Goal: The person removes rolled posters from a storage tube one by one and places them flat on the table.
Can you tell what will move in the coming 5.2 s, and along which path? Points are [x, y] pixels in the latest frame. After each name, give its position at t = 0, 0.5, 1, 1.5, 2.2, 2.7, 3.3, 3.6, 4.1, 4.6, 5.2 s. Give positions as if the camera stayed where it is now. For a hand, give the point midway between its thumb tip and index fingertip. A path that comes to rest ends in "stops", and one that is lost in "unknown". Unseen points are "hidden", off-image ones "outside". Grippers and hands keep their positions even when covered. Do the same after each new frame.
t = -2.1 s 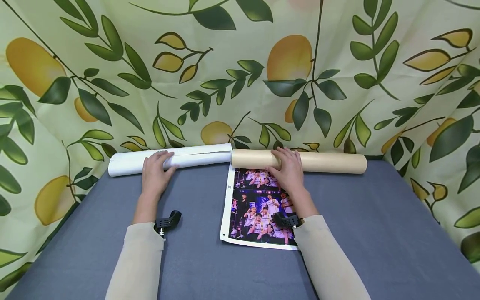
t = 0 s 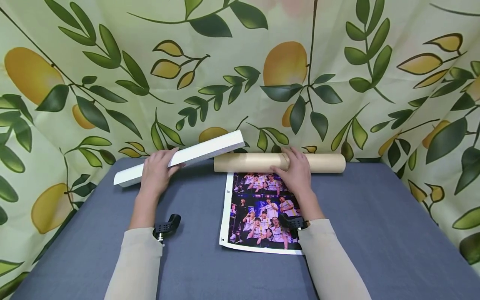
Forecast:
red helmet poster with white back: [179, 158] [199, 168] [205, 171] [206, 175] [205, 173] [206, 173] [225, 154] [249, 143] [301, 129] [299, 131] [284, 129]
tan cardboard tube: [280, 163] [281, 161] [275, 160] [272, 159] [256, 158] [257, 158] [226, 160] stops
left hand: [180, 157] [200, 163] [207, 167] [211, 173] [210, 171] [211, 170] [230, 151] [251, 142] [289, 135] [283, 137] [268, 150]
right hand: [280, 159] [284, 160] [295, 154] [318, 156] [303, 157] [309, 148] [304, 143] [298, 145] [304, 136] [308, 138] [287, 144]

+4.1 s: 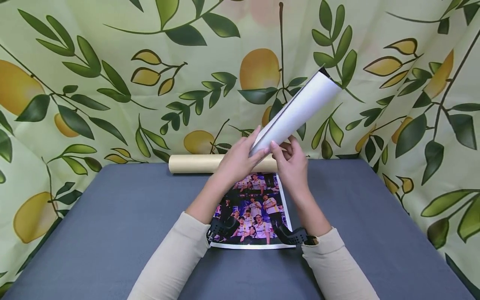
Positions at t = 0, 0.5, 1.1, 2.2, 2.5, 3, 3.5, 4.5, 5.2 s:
red helmet poster with white back: [276, 130] [274, 132] [261, 130] [260, 129] [260, 129] [260, 130] [260, 131] [253, 138] [252, 140]
left hand: [265, 135] [259, 138] [246, 150] [232, 146] [232, 143] [224, 141] [210, 143] [197, 140] [198, 140]
right hand: [279, 137] [283, 138] [264, 144] [271, 137] [275, 135] [297, 130] [308, 133] [313, 137] [312, 137]

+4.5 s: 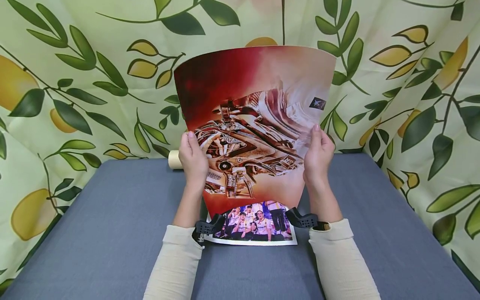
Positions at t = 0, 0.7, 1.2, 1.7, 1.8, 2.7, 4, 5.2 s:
red helmet poster with white back: [253, 133] [252, 135] [253, 137] [252, 138] [251, 138] [251, 153] [249, 170] [245, 166]
left hand: [196, 135] [196, 135] [203, 126] [210, 126] [213, 128] [220, 177] [220, 186] [212, 196]
right hand: [316, 132] [314, 132] [321, 116] [294, 129] [294, 130] [292, 145] [285, 184] [286, 194]

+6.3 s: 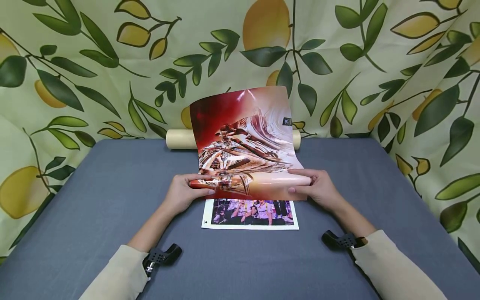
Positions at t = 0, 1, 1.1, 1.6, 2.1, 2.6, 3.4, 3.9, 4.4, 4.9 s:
red helmet poster with white back: [246, 150] [257, 177] [255, 180] [256, 185] [255, 190] [253, 198] [253, 198] [254, 202] [254, 210] [255, 211]
left hand: [214, 184] [209, 177] [209, 176] [212, 177] [213, 169] [214, 169] [213, 167] [214, 170] [212, 167] [214, 166]
right hand: [292, 180] [298, 169] [298, 169] [296, 172] [296, 165] [294, 171] [295, 166] [296, 164] [295, 170] [295, 168]

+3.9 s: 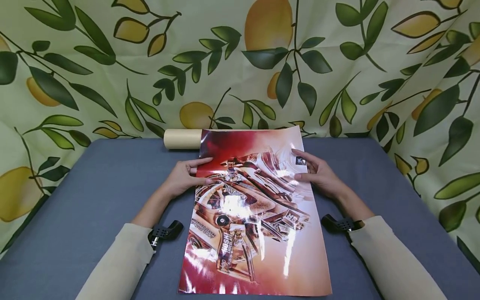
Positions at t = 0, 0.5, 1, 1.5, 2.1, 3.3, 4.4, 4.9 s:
red helmet poster with white back: [254, 203] [254, 210] [255, 212] [255, 212] [255, 213] [254, 218] [253, 216] [253, 210]
left hand: [213, 170] [212, 167] [213, 166] [213, 166] [212, 167] [212, 169] [212, 167] [209, 160]

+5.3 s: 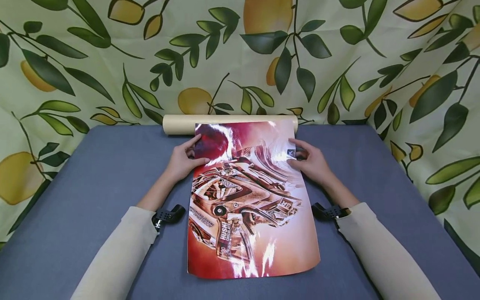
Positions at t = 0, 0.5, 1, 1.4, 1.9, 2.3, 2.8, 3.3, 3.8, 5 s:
red helmet poster with white back: [251, 193] [252, 192] [254, 196] [251, 199] [249, 200] [251, 196] [251, 192] [250, 185] [249, 179] [249, 177]
left hand: [206, 146] [207, 146] [211, 155] [213, 156] [213, 156] [213, 153] [211, 156] [214, 163] [211, 157] [170, 127]
right hand: [292, 150] [291, 151] [287, 157] [285, 162] [286, 164] [286, 163] [285, 168] [288, 164] [288, 160] [301, 131]

